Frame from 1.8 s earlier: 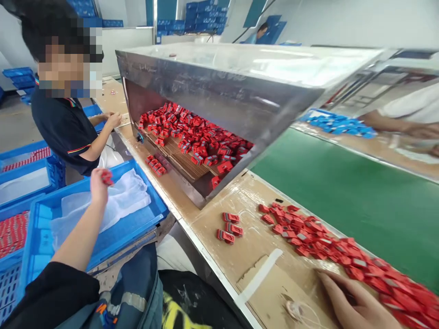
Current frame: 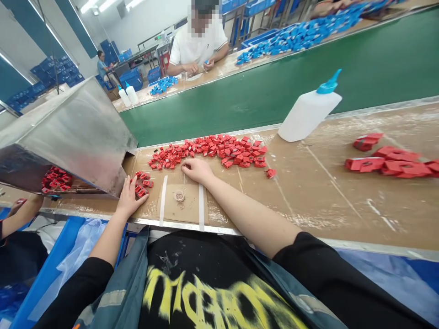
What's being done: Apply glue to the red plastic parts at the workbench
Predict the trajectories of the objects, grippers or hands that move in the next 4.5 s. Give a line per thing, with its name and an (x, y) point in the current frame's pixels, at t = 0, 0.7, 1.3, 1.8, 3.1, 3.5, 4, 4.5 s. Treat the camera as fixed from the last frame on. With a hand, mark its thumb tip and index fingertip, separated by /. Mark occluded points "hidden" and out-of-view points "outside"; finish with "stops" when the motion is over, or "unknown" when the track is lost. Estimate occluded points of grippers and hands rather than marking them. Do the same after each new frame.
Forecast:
thin wooden glue stick: (180, 196) (180, 196) (184, 194) (183, 193) (188, 168) (189, 167) (187, 169) (183, 193)
red plastic toy car body: (139, 191) (144, 195) (158, 164) (181, 166) (186, 171) (185, 171) (183, 168) (161, 156)
left hand: (147, 195)/(137, 178) (146, 197)/(146, 191) (154, 152)/(166, 162) (192, 171)/(185, 164) (195, 177)/(191, 171) (194, 176)/(191, 171) (193, 172)/(189, 166) (171, 152)/(166, 152)
right hand: (185, 168)/(183, 169) (181, 169)/(184, 174) (182, 193)/(195, 193) (182, 191)/(195, 191) (191, 163)/(202, 171) (192, 163)/(203, 170) (190, 165)/(202, 173) (189, 162)/(195, 169)

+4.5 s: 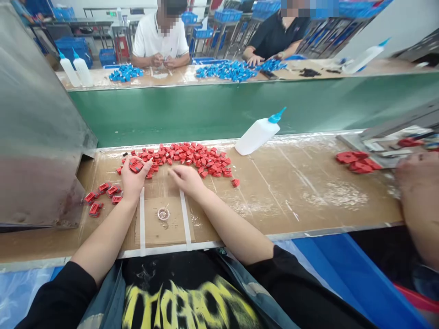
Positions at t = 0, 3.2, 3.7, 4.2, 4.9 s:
red plastic toy car body: (136, 165) (161, 170) (159, 180) (162, 172) (290, 187)
left hand: (151, 161)/(143, 160) (160, 181)/(160, 161) (164, 186)/(166, 168) (163, 175)/(165, 166) (167, 185)/(164, 170)
right hand: (168, 172)/(172, 178) (157, 178)/(156, 166) (157, 181)/(154, 179) (163, 174)/(158, 175) (230, 178)/(231, 176)

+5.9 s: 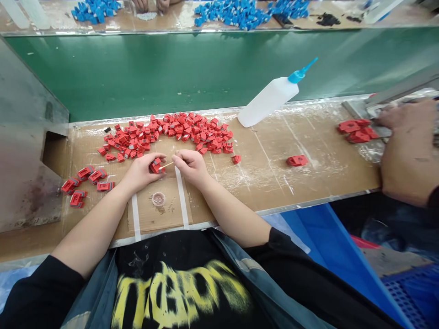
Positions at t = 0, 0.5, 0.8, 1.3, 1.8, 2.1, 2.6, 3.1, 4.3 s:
thin wooden glue stick: (167, 164) (163, 163) (164, 165) (159, 196) stops
red plastic toy car body: (156, 166) (157, 166) (158, 166) (154, 161) (153, 158) (153, 158) (151, 154) (152, 158) (154, 158)
small red plastic cap piece: hidden hidden hidden hidden hidden (193, 148) (163, 147) (156, 152) (157, 155)
left hand: (164, 173)/(166, 158) (164, 173)/(166, 158) (164, 174)/(166, 159) (164, 169)/(158, 150) (164, 169)/(158, 153) (164, 168)/(158, 151) (161, 163)/(155, 147) (163, 165)/(159, 149) (156, 164)/(158, 150)
right hand: (172, 157)/(184, 167) (168, 156)/(181, 165) (167, 159)/(180, 167) (157, 201)/(172, 197) (195, 155)/(201, 154) (185, 154)/(187, 152) (158, 152)/(160, 150) (155, 154)/(155, 151) (153, 164)/(147, 157)

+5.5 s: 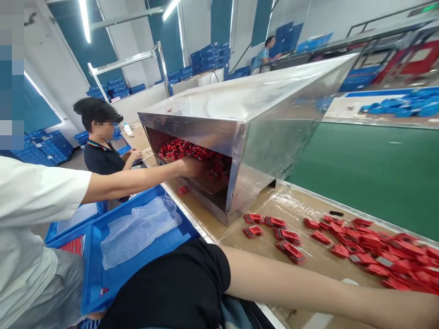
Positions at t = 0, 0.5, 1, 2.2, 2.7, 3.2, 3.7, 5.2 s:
red plastic toy car body: hidden hidden (292, 242) outside outside outside outside outside

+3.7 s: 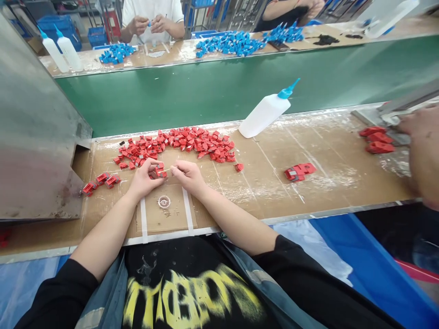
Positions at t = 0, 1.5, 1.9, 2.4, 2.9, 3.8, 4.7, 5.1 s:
thin wooden glue stick: (167, 170) (165, 201) stops
red plastic toy car body: (158, 172) (155, 167) (156, 167) (159, 170) (160, 168) (160, 171) (161, 167) (166, 162)
small red plastic cap piece: hidden (237, 162) (212, 168) (180, 177) (192, 185) (164, 168) (164, 165) (168, 159)
left hand: (167, 179)/(161, 167) (166, 173)/(158, 160) (167, 173)/(158, 161) (167, 175)/(159, 164) (167, 175)/(160, 164) (167, 179)/(164, 166) (163, 171)/(163, 160) (172, 176)/(169, 149)
right hand: (171, 167)/(179, 176) (245, 164)/(238, 160) (225, 168)/(224, 163) (176, 179)/(183, 178) (189, 188)/(186, 184) (162, 170)/(157, 166) (160, 172)/(156, 166) (164, 168)/(163, 158)

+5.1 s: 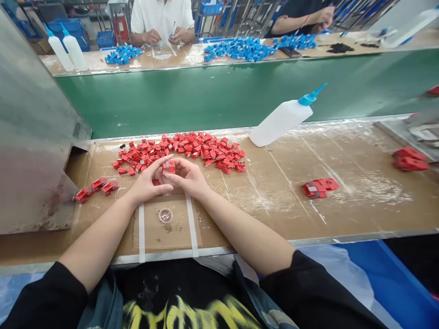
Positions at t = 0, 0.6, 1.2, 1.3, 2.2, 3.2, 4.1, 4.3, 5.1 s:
thin wooden glue stick: (166, 215) (166, 215) (166, 215) (166, 215) (177, 184) (175, 178) (166, 216) stops
red plastic toy car body: (168, 168) (159, 167) (308, 176) stops
red plastic toy car body: hidden (159, 181) (155, 163) (159, 167) (168, 176) (169, 177) hidden hidden (165, 172)
small red plastic cap piece: (170, 165) (160, 165) (308, 174) stops
small red plastic cap piece: hidden hidden hidden hidden hidden hidden hidden (115, 168) (182, 158)
left hand: (175, 186)/(172, 155) (163, 169)/(169, 154) (169, 166)/(167, 158) (170, 171)/(168, 162) (170, 185)/(176, 173) (171, 186)/(175, 175) unknown
right hand: (165, 177)/(165, 165) (165, 176)/(162, 166) (243, 159)/(246, 155) (200, 167)/(206, 173) (182, 177)/(199, 186) (180, 173)/(196, 180) (125, 174)/(130, 172) (122, 177)/(124, 172) (181, 157)/(181, 153)

